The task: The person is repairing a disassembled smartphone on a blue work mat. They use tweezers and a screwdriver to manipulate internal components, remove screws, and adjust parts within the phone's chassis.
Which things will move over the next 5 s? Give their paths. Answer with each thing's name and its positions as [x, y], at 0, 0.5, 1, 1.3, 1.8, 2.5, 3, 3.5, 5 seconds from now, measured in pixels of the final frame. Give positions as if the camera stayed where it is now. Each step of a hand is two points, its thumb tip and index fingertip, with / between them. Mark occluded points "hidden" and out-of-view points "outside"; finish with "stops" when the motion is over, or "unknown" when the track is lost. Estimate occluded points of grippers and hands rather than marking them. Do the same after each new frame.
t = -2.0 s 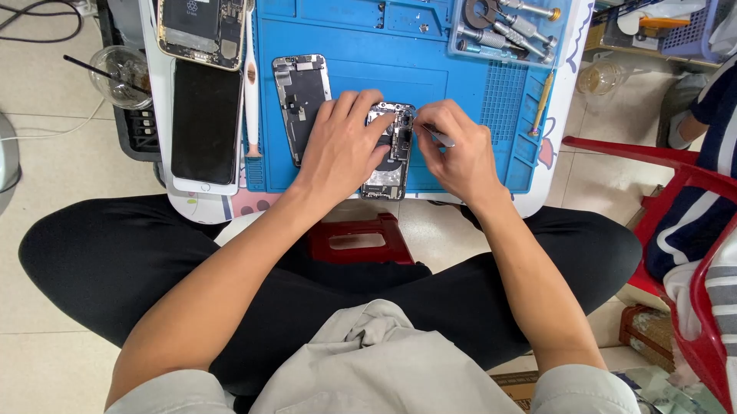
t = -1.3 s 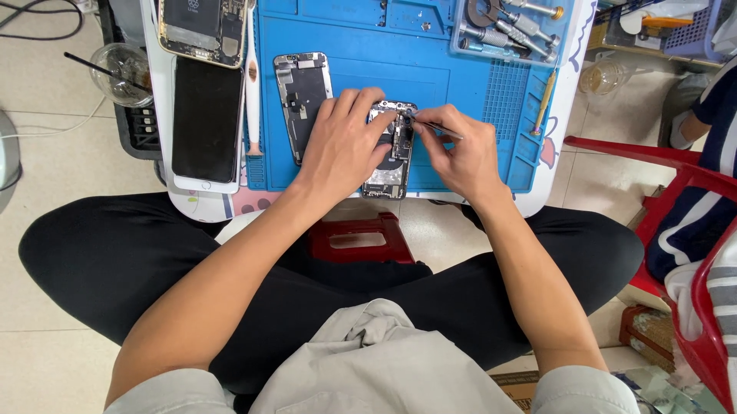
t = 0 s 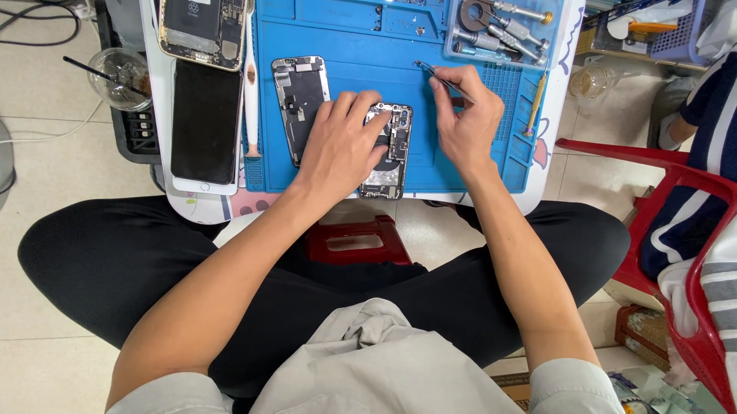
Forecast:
curved metal tweezers: [448, 84] [450, 84] [455, 78] [460, 74] [463, 74] [452, 119] [442, 133] [432, 140] [432, 145]
left hand: [383, 146]/[384, 114] [383, 146]/[384, 115] [383, 147]/[384, 115] [383, 146]/[384, 115] [383, 146]/[384, 115] [380, 113]/[383, 105] [355, 105]/[366, 114] [360, 103]/[373, 109] [375, 114]/[374, 118]
right hand: [435, 80]/[436, 78] [440, 83]/[440, 77] [444, 75]/[442, 74] [446, 73]/[445, 70] [448, 75]/[448, 69] [435, 112]/[431, 113] [428, 123]/[419, 128] [420, 129]/[412, 132] [420, 134]/[414, 142]

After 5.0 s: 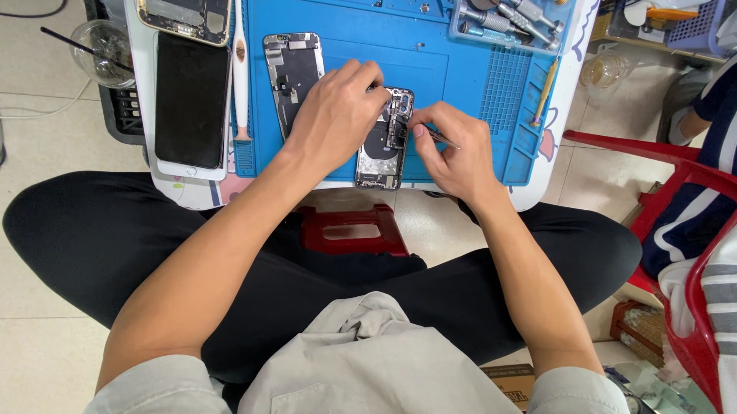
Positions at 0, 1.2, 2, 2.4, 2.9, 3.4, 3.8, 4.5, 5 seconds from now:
left hand: [373, 99]/[372, 103] [379, 115]/[379, 109] [371, 100]/[373, 100] [383, 115]/[381, 98] [384, 110]/[386, 87] [383, 115]/[389, 83] [383, 114]/[394, 82] [386, 121]/[393, 81] [384, 122]/[394, 81]
right hand: [420, 122]/[414, 130] [417, 121]/[409, 127] [412, 116]/[403, 117] [424, 115]/[413, 112] [419, 132]/[409, 130] [416, 132]/[406, 135] [416, 133]/[407, 136] [418, 133]/[409, 136] [424, 126]/[414, 128]

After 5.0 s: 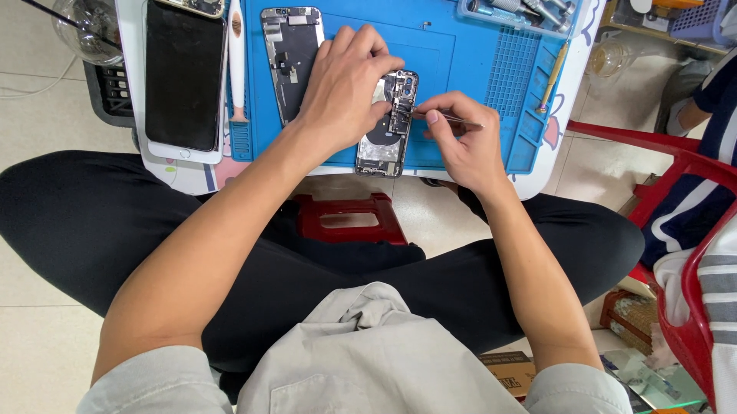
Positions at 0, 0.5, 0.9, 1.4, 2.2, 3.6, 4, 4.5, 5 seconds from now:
curved metal tweezers: [448, 118] [447, 121] [450, 115] [476, 86] [431, 63] [420, 70] stops
left hand: [388, 106]/[399, 62] [386, 109]/[398, 73] [359, 81]/[373, 88] [388, 77]/[385, 78] [392, 78]/[386, 77] [387, 104]/[376, 62] [386, 105]/[377, 63] [385, 106]/[376, 74] [387, 106]/[372, 77]
right hand: [431, 110]/[420, 113] [430, 111]/[419, 115] [435, 103]/[424, 107] [476, 80]/[456, 68] [401, 78]/[407, 76] [409, 77]/[401, 86] [417, 80]/[399, 90] stops

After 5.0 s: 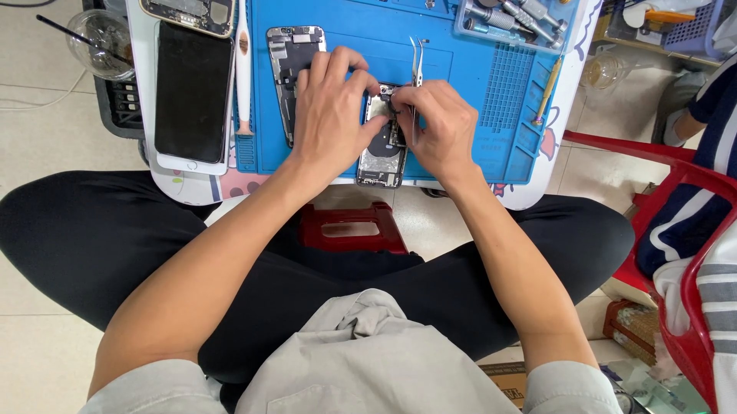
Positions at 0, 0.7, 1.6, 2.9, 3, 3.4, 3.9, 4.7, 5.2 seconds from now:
curved metal tweezers: [417, 87] [445, 74] outside outside outside outside outside outside [339, 44]
open gold phone chassis with battery: [189, 12] [189, 12] outside outside outside outside outside outside outside
small black flex cable component: [391, 105] [399, 80] hidden outside outside outside hidden hidden hidden
left hand: [386, 119]/[371, 92] [364, 71]/[356, 56] outside outside outside outside outside outside outside
right hand: [411, 97]/[399, 104] [408, 83]/[418, 79] outside unknown

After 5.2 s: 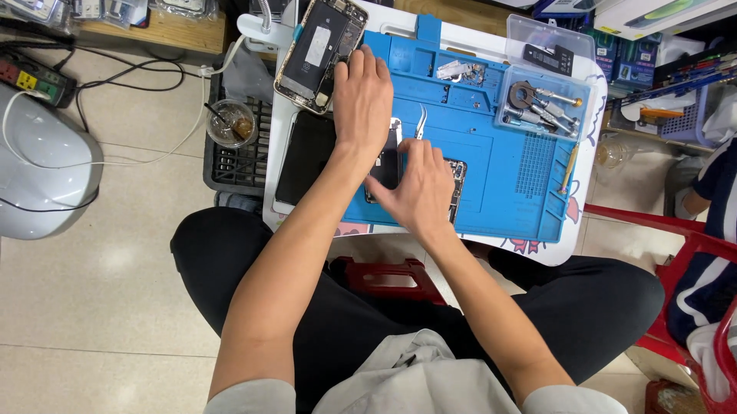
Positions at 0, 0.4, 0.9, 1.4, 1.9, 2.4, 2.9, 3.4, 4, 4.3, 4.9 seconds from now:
curved metal tweezers: [419, 129] [430, 129] [434, 126] [422, 150] [453, 152] [472, 149] [435, 62] [421, 63] [426, 22] [411, 22] [568, 122]
detached phone display panel: [387, 161] [389, 155] [388, 148] [402, 145] [419, 143] [432, 133] [409, 45] [396, 41] [386, 39] [383, 48] [396, 55]
left hand: [373, 83]/[374, 56] [373, 79]/[374, 59] [381, 83]/[376, 51] [394, 77]/[407, 1] [374, 45]/[380, 38] [390, 102]/[393, 68] [400, 112]/[402, 84] [396, 120]/[397, 92] [382, 112]/[381, 82] [394, 125]/[382, 90] [419, 158]/[416, 129]
right hand: [369, 174]/[403, 154] [373, 177]/[405, 144] [376, 177]/[409, 139] [398, 172]/[409, 149] [430, 162]/[438, 149] [444, 141]/[457, 152] [428, 53]/[430, 82] [417, 57]/[422, 87] [394, 78]/[420, 34] [396, 79]/[404, 34] [544, 143]/[535, 139]

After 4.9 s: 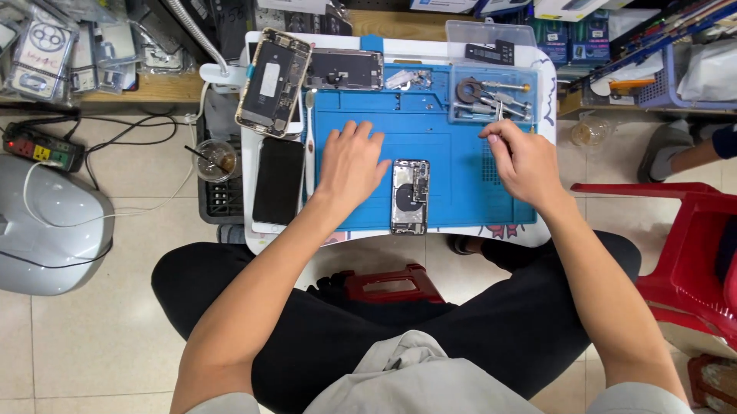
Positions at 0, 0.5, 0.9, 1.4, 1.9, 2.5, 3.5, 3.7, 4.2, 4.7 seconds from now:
curved metal tweezers: [500, 115] [510, 136] [503, 138] stops
open black phone chassis with charging coil: [410, 197] [410, 197] [413, 199] [413, 199] [414, 205] [426, 174] [432, 173] stops
left hand: [384, 164]/[377, 138] [405, 203]/[403, 170] [409, 200]/[406, 171] [409, 200]/[401, 162] [410, 208]/[401, 173] [425, 177]/[427, 175] [430, 172]/[429, 176] [425, 173]/[428, 168] [426, 177]/[423, 175] [431, 176]/[421, 178]
right hand: [490, 137]/[483, 134] [499, 158]/[498, 157] [493, 163]/[490, 161] [461, 171]/[462, 173] [429, 188]/[433, 200] [448, 161]/[445, 176] [441, 174]/[441, 162] stops

